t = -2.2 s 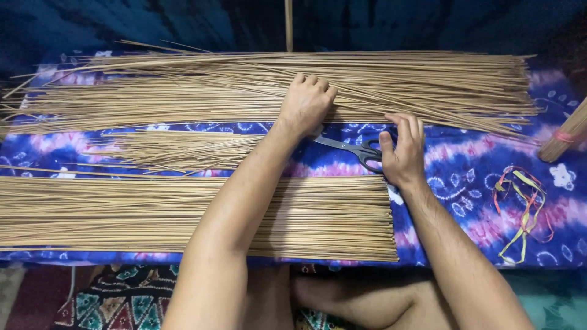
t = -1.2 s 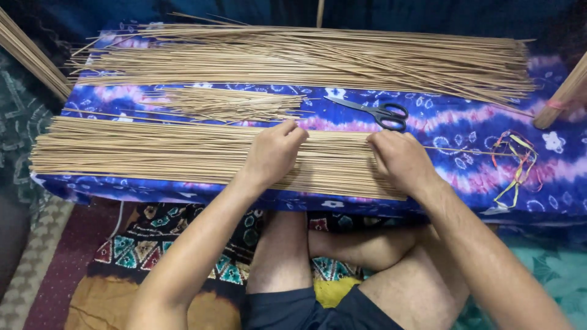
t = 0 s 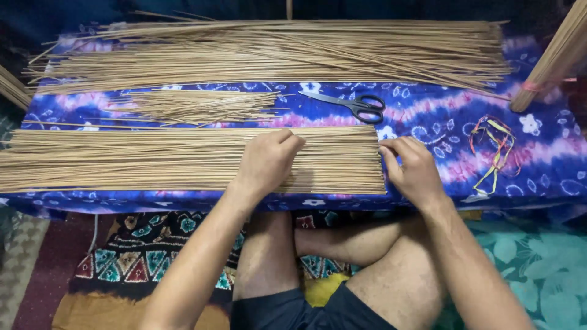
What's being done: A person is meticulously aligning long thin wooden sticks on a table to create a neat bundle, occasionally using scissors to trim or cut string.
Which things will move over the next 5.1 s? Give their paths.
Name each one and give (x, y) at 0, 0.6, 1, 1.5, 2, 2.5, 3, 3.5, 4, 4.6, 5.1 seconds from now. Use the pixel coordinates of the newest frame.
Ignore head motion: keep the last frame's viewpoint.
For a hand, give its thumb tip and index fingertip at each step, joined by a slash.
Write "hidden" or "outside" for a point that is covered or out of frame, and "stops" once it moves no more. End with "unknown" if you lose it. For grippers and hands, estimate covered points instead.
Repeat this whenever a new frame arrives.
long thin wooden stick: (183, 143) (188, 136) (196, 131) (196, 132) (190, 147) (184, 178) (189, 190) (196, 191) (190, 190) (191, 189) (199, 179)
long thin wooden stick: hidden hidden hidden (200, 136) (193, 150) (189, 176) (194, 189) (198, 192) (195, 190) (194, 185) (215, 178)
left hand: (297, 144)/(297, 148) (299, 136)/(299, 139) (301, 142)/(300, 138) (299, 141)/(300, 138) (299, 146)/(303, 140) (293, 163)/(305, 160) (300, 169)/(310, 171) (307, 169)/(312, 172) (304, 167)/(308, 172) (310, 177)/(318, 177) (287, 168)/(286, 171)
right hand: (382, 148)/(378, 145) (380, 139)/(378, 134) (381, 137)/(377, 131) (382, 138)/(378, 132) (379, 147)/(375, 145) (387, 153)/(389, 146) (387, 153)/(400, 139) (382, 156)/(397, 140) (377, 159)/(393, 140) (332, 177)/(329, 170) (364, 173)/(361, 172)

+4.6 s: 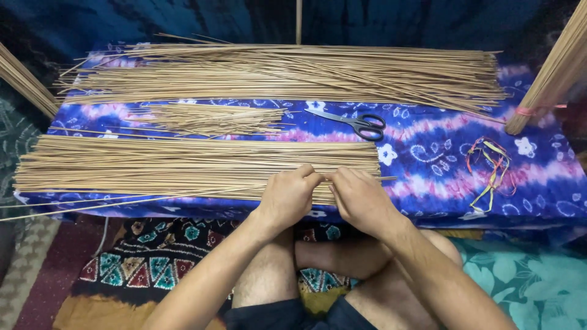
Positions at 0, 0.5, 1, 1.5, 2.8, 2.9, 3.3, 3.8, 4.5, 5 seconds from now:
long thin wooden stick: (197, 192) (206, 183) (235, 177) (269, 184) (336, 193) (343, 193) (337, 191) (306, 207) (322, 223) (321, 222)
long thin wooden stick: (200, 189) (220, 184) (254, 178) (297, 186) (368, 198) (375, 200) (359, 199) (330, 219) (331, 226) (330, 227)
left hand: (310, 186)/(317, 186) (289, 177)/(288, 179) (292, 180)/(289, 181) (310, 185)/(303, 187) (300, 190)/(296, 183) (287, 185)/(284, 182) (238, 171)/(235, 165) (225, 159)/(225, 152) (246, 164)/(243, 158) (251, 167)/(247, 162)
right hand: (331, 187)/(328, 179) (361, 183)/(359, 183) (349, 189)/(347, 188) (331, 193)/(328, 193) (327, 199)/(317, 193) (331, 195)/(319, 190) (324, 188)/(310, 188) (302, 201)/(293, 206) (373, 129)/(368, 122) (369, 132)/(373, 131)

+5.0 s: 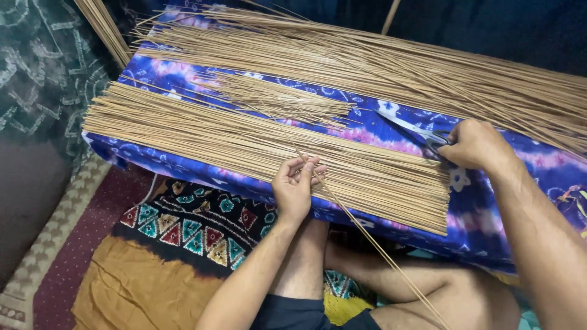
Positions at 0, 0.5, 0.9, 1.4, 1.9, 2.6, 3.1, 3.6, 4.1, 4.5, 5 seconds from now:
black-handled scissors: (427, 137) (378, 155) (352, 162) (349, 161) (349, 162) (347, 162) (351, 163) (389, 131) (421, 135) (430, 135) (430, 135)
long thin wooden stick: (376, 245) (376, 251) (373, 249) (372, 248) (372, 248) (372, 248) (370, 248) (369, 248) (381, 241) (402, 237) (426, 210)
long thin wooden stick: (379, 248) (380, 253) (377, 250) (376, 250) (377, 250) (377, 250) (373, 251) (372, 251) (383, 244) (405, 240) (429, 211)
left hand: (311, 166)/(307, 159) (313, 168)/(310, 159) (315, 168)/(315, 163) (316, 169)/(315, 162) (316, 169)/(315, 162) (317, 170)/(316, 163) (318, 170)/(318, 163) (319, 173)/(316, 167) (327, 163)/(325, 155) (319, 140)/(313, 132) (246, 131)/(205, 129)
right hand: (450, 154)/(454, 154) (380, 183)/(404, 166) (365, 185)/(387, 174) (360, 175)/(383, 169) (355, 182)/(385, 174) (353, 181)/(381, 173) (362, 183)/(386, 176) (390, 152)/(422, 155) (450, 142)/(448, 133) (365, 191)/(354, 195) (383, 194)/(379, 204)

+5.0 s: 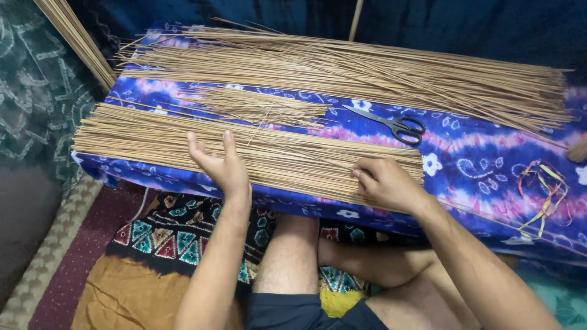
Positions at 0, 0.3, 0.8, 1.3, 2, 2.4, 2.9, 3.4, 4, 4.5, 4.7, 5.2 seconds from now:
long thin wooden stick: (394, 185) (388, 188) (375, 175) (337, 168) (242, 162) (242, 150) (247, 153) (246, 155) hidden hidden hidden hidden
long thin wooden stick: (397, 186) (391, 190) (378, 176) (340, 166) (244, 153) (243, 148) (247, 151) (246, 153) hidden hidden hidden hidden
left hand: (229, 132)/(190, 133) (329, 178)/(331, 167) (283, 164)/(286, 163) (324, 163)/(327, 163) (316, 168)/(318, 170) (307, 163)/(308, 166) (308, 165)/(307, 166) (304, 167)/(304, 164) (313, 183)/(309, 155) stops
right hand: (357, 176)/(355, 186) (346, 180)/(348, 186) (388, 179)/(387, 182) (371, 175)/(374, 180) (399, 179)/(395, 180) (429, 187)/(421, 181) (424, 193)/(421, 185) (431, 193)/(429, 182) (401, 218)/(440, 184) (394, 224)/(435, 190) (392, 227)/(428, 191) (393, 229)/(430, 193)

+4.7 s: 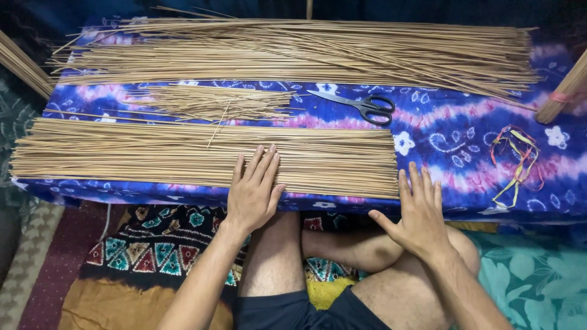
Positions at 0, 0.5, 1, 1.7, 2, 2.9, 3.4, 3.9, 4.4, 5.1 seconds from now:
short wooden stick offcut: (218, 125) (218, 125) (215, 123) (190, 109) hidden hidden hidden hidden hidden hidden
long thin wooden stick: hidden hidden hidden hidden hidden (304, 52) (299, 84) (316, 157) (305, 161) (194, 146)
left hand: (286, 184)/(279, 154) (286, 185)/(278, 155) (229, 142)/(222, 126) (221, 118)/(223, 119) (235, 107)/(238, 103) (264, 114)/(266, 106) (285, 125)/(286, 117) (313, 160)/(321, 160) (329, 169)/(329, 163) (320, 155)/(319, 155)
right hand: (372, 215)/(404, 174) (373, 218)/(406, 176) (340, 176)/(360, 141) (314, 141)/(324, 117) (328, 113)/(334, 99) (346, 67)/(346, 65) (374, 76)/(369, 74) (353, 164)/(350, 163) (364, 170)/(363, 169) (388, 163)/(388, 159)

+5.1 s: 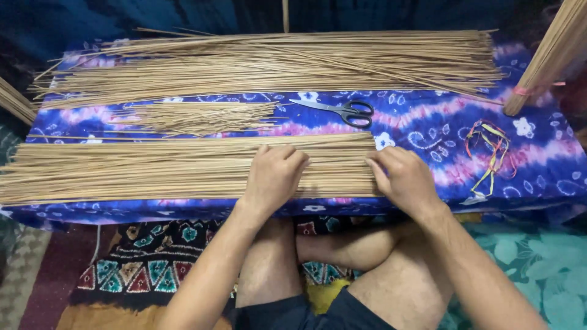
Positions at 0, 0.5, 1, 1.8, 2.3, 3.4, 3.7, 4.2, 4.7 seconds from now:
long thin wooden stick: (183, 159) (189, 153) (189, 155) (186, 161) (193, 197) (197, 200) (201, 197) (199, 190) (225, 187)
long thin wooden stick: hidden hidden (194, 158) (190, 163) (195, 194) (199, 197) (204, 193) (214, 186) (250, 183)
left hand: (306, 160)/(304, 160) (292, 154)/(291, 155) (289, 165)/(291, 157) (288, 163)/(291, 158) (297, 173)/(299, 175) (295, 176)/(299, 178) (311, 180)/(311, 183) (307, 178)/(303, 178) (314, 180)/(312, 184)
right hand: (371, 163)/(370, 160) (385, 157)/(386, 155) (385, 159)/(384, 155) (379, 165)/(375, 163) (387, 152)/(392, 142) (386, 163)/(403, 137) (343, 175)/(341, 156) (352, 178)/(352, 180) (331, 186)/(331, 188)

